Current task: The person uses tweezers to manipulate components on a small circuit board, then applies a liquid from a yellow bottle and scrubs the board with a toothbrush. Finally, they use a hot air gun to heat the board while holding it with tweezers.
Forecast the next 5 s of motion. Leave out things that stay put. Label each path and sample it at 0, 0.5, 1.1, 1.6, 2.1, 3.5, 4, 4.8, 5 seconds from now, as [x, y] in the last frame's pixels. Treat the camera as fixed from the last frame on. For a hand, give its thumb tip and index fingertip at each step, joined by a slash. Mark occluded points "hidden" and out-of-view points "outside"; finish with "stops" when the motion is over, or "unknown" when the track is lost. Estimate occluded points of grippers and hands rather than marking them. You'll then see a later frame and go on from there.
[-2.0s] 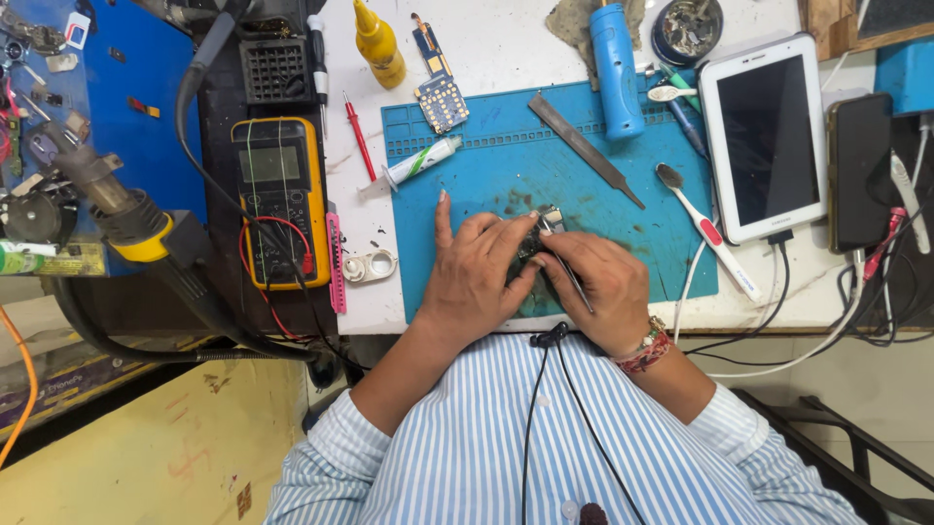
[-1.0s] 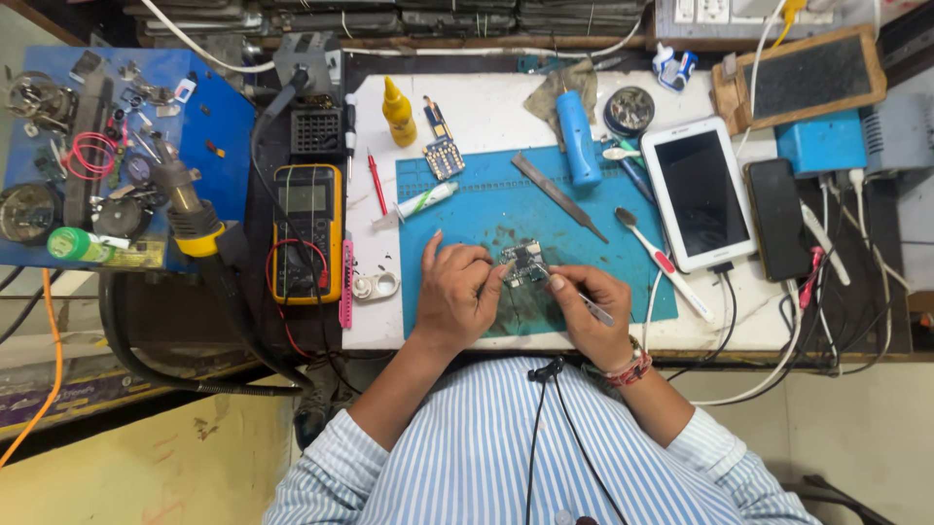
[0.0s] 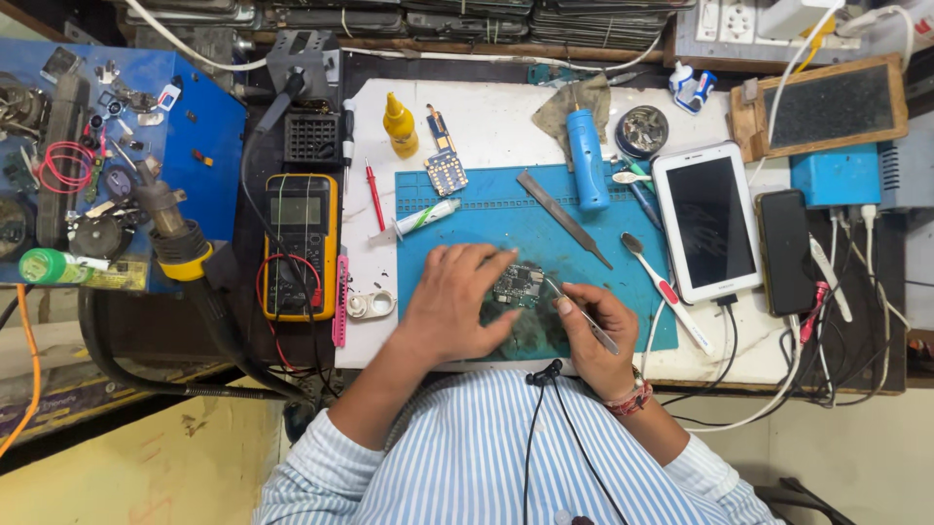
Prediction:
metal tweezers: [582, 315] [567, 325] [562, 327] [565, 327] [564, 210] stops
red and white toothbrush: [667, 292] [667, 292] [667, 292] [667, 292] [670, 295] [602, 302] [592, 304] [597, 314] [581, 311]
left hand: [517, 313]/[510, 258] [521, 320]/[514, 254] [522, 306]/[513, 250] [522, 308]/[514, 251] [529, 312]/[508, 251] [524, 313]/[519, 265] [523, 315]/[519, 267] [523, 324]/[520, 274] [520, 324]/[515, 274]
right hand: [564, 305]/[564, 288] [550, 315]/[553, 300] [541, 314]/[545, 300] [547, 310]/[549, 295] [646, 284]/[660, 268] [566, 305]/[552, 294] [553, 303]/[543, 294] [561, 315]/[548, 303] [556, 316]/[546, 306]

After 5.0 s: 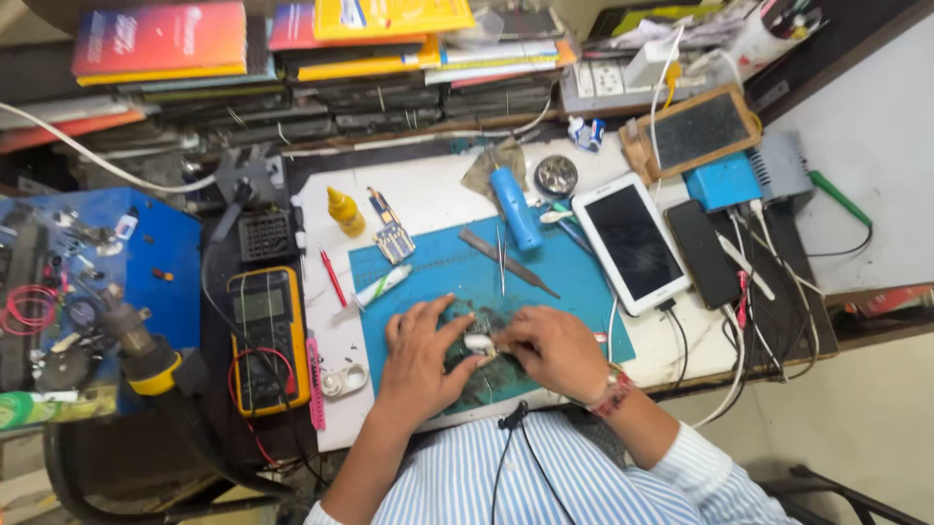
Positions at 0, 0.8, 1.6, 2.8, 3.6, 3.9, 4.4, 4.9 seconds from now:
red and white toothbrush: [537, 340] [544, 323] [543, 331] [536, 323] [535, 314] [538, 317] [531, 328] [532, 323]
yellow squeeze bottle: [344, 211] [344, 211] [344, 211] [344, 211] [344, 211] [344, 211] [344, 211] [391, 258]
left hand: [482, 362]/[470, 317] [479, 351]/[470, 308] [478, 357]/[468, 313] [477, 353]/[451, 309] [474, 353]/[449, 311] [474, 353]/[451, 311] [423, 296]/[382, 256] [401, 275]/[387, 242]
right hand: [514, 348]/[503, 340] [513, 326]/[507, 323] [509, 336]/[501, 329] [501, 326]/[492, 318] [502, 318]/[493, 313] [503, 320]/[494, 314] [505, 321]/[506, 312] [506, 320]/[509, 312]

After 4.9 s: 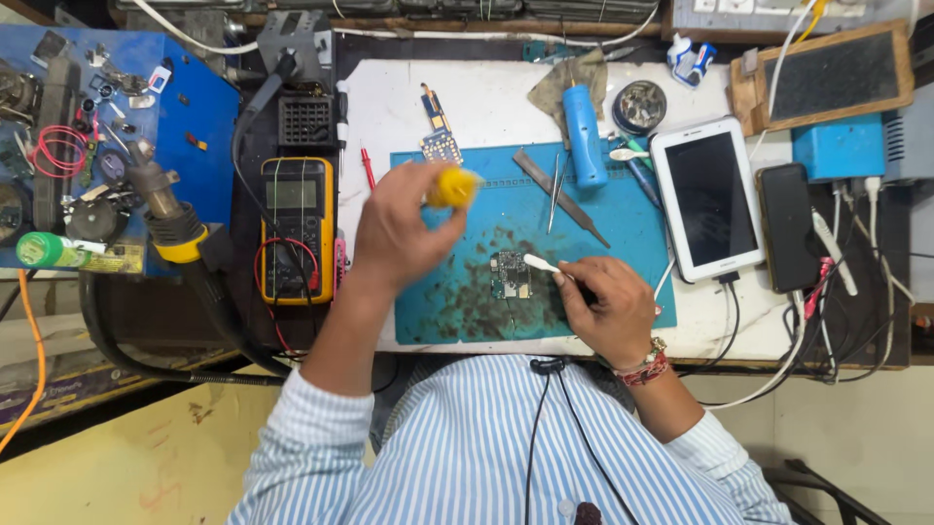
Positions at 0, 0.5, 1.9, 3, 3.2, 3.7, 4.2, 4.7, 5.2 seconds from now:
yellow squeeze bottle: [450, 187] [468, 240] [470, 244] [399, 118] stops
left hand: [457, 208]/[448, 168] [463, 246]/[481, 229] [467, 250]/[483, 235] [501, 268]/[477, 224] [521, 301]/[498, 248] [520, 303]/[503, 254] stops
right hand: [560, 276]/[566, 267] [560, 272]/[566, 264] [559, 275]/[563, 266] [560, 274]/[567, 271] [553, 286]/[545, 268] [540, 283]/[526, 267] stops

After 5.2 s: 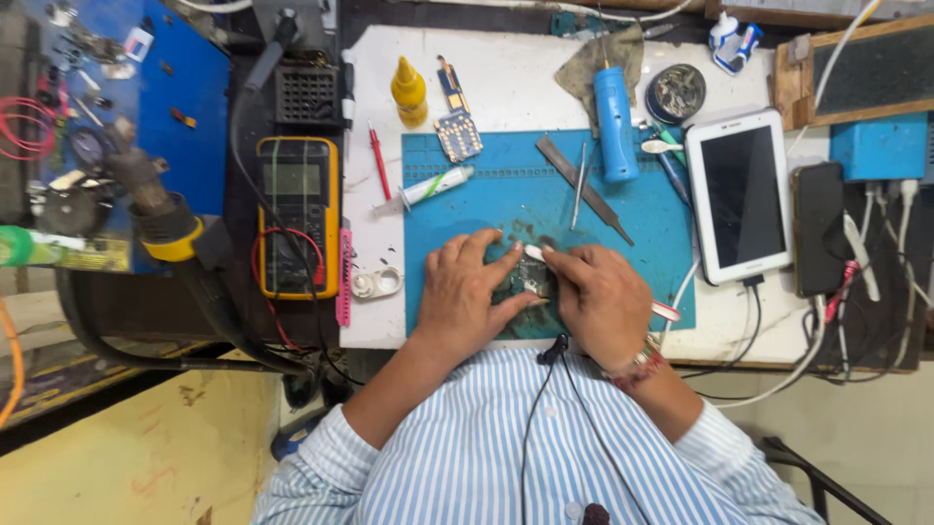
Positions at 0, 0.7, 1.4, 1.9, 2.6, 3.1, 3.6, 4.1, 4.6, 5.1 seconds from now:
red and white toothbrush: [601, 283] [610, 293] [610, 294] [623, 300] [605, 282] [609, 288] [615, 288] [622, 294] [615, 294] [601, 278]

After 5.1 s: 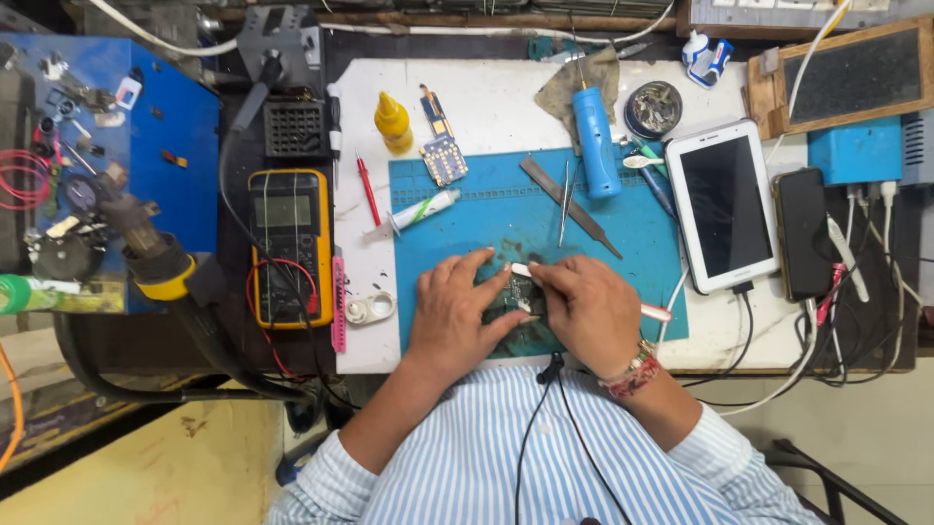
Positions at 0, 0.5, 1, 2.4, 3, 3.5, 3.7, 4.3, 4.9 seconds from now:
red and white toothbrush: [591, 292] [588, 293] [600, 266] [595, 288] [577, 283] [589, 275] [604, 271] [587, 285] [571, 281]
right hand: [550, 290]/[541, 277] [541, 282]/[535, 272] [554, 256]/[551, 237] [540, 282]/[546, 276] [527, 290]/[532, 279] [526, 280]/[533, 275] [532, 284]/[540, 274] [525, 296]/[529, 288] [522, 294]/[532, 285]

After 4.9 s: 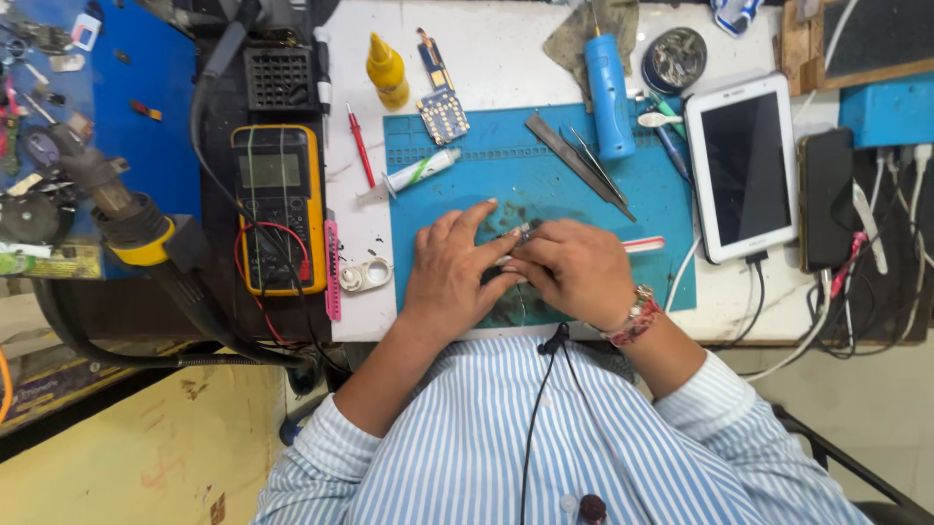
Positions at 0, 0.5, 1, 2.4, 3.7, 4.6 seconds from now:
metal tweezers: [595, 165] [595, 165] [595, 165] [597, 184] [558, 252] [547, 329]
red and white toothbrush: [581, 252] [601, 249] [607, 244] [733, 186] stops
black and yellow hot air gun: [140, 241] [140, 241] [140, 241] [140, 241] [136, 238] [552, 263]
left hand: [521, 284]/[515, 237] [520, 281]/[516, 235] [521, 280]/[515, 235] [516, 274]/[505, 228] [212, 282]/[178, 297] [478, 328]/[460, 299]
right hand: [528, 266]/[538, 256] [527, 261]/[535, 251] [531, 253]/[544, 247] [614, 200]/[624, 198] [519, 272]/[533, 220] [520, 290]/[504, 273]

